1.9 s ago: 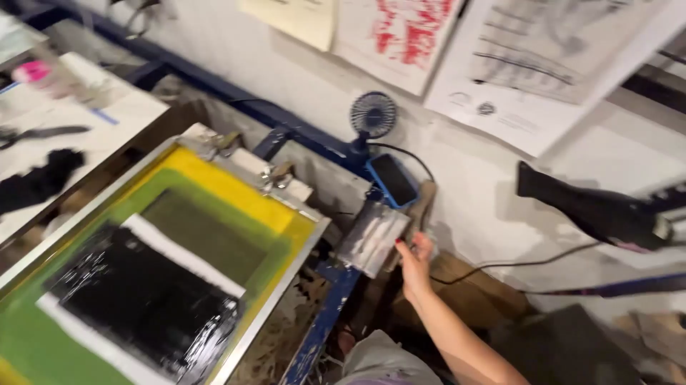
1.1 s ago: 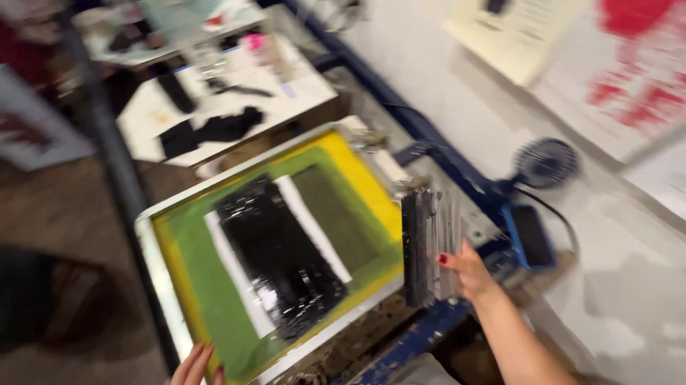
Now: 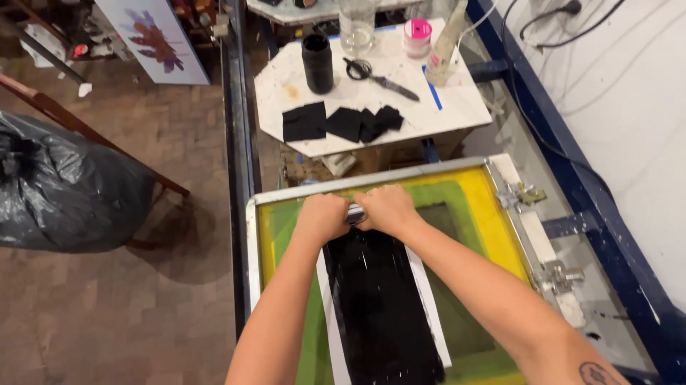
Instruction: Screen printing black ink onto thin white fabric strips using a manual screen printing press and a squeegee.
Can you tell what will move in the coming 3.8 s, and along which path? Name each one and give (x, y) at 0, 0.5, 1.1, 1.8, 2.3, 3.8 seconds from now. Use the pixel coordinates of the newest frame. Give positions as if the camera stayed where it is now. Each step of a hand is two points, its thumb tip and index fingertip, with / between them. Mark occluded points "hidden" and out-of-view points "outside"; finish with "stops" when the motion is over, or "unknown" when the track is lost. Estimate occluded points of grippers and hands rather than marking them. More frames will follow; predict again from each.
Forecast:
metal-handled squeegee: (355, 214) (384, 321) (377, 288) (353, 208) (376, 297) outside
left hand: (346, 225)/(340, 217) (373, 339)/(367, 320) (368, 305)/(362, 286) (345, 218)/(338, 209) (369, 314)/(360, 300) outside
right hand: (361, 224)/(367, 205) (391, 341)/(396, 315) (383, 308)/(388, 283) (359, 219)/(362, 199) (386, 312)/(386, 288) outside

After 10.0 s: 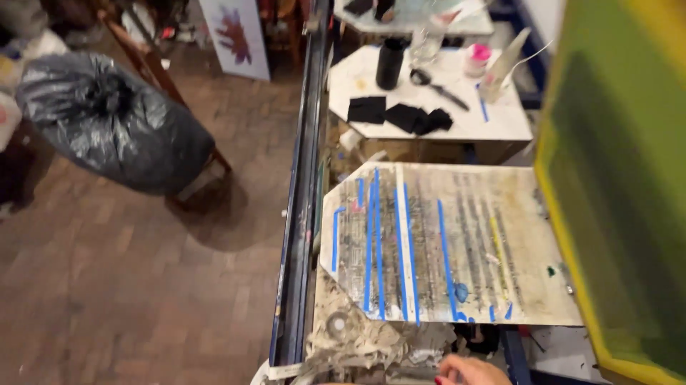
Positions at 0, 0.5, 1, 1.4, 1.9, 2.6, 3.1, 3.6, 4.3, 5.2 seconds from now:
thin white fabric strip: (404, 241) (404, 241) (402, 241) (401, 243) (422, 235) (409, 240) (401, 240) (401, 243) (403, 231) (400, 236)
right hand: (435, 372)/(441, 375) (415, 347)/(412, 328) (415, 333)/(408, 334) (410, 331)/(406, 336) (446, 328)/(439, 326) (418, 266)/(409, 261) (402, 307)/(409, 308) (405, 308)/(415, 308) (409, 314)/(412, 306) (411, 307)/(411, 264)

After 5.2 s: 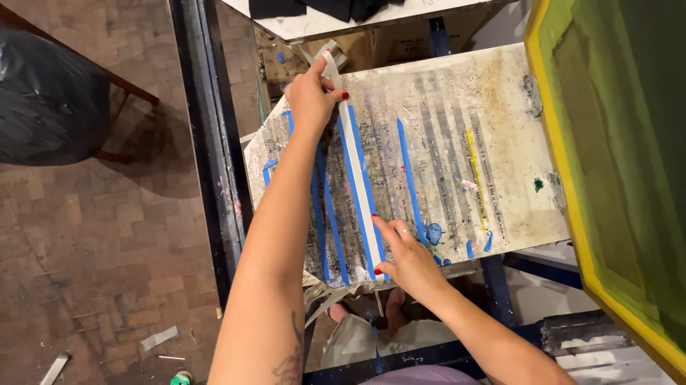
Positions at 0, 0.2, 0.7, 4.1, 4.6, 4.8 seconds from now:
metal-handled squeegee: (590, 344) (590, 344) (590, 344) (593, 341) (553, 272) (409, 145)
left hand: (341, 91)/(334, 60) (343, 91)/(333, 59) (345, 91)/(330, 75) unknown
right hand: (380, 266)/(374, 217) (381, 266)/(375, 216) (380, 265)/(372, 215) (610, 351)/(599, 351) (571, 281)/(573, 261) (423, 187)/(428, 148)

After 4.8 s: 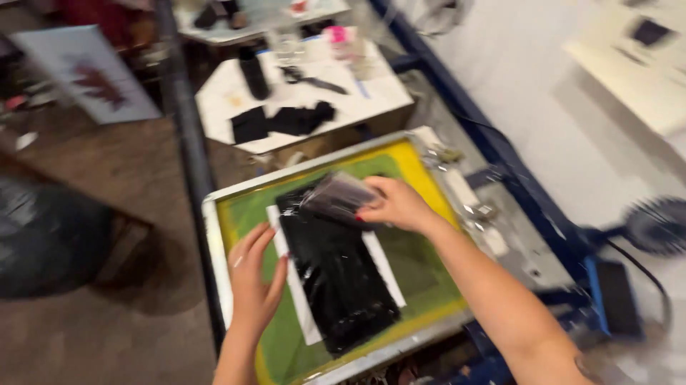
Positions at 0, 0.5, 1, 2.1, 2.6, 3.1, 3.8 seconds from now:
metal-handled squeegee: (343, 200) (302, 173) (317, 212) (320, 214) (304, 199) (336, 273) (346, 297)
left hand: (282, 256)/(273, 228) (294, 187)/(293, 180) (311, 225)/(306, 217) (308, 220)/(309, 216) (299, 210)/(295, 200) (334, 287)/(325, 274) outside
right hand: (359, 226)/(358, 201) (303, 187)/(304, 170) (319, 221)/(322, 204) (323, 228)/(322, 205) (310, 208)/(307, 188) (344, 283)/(340, 261) (354, 313)/(359, 289)

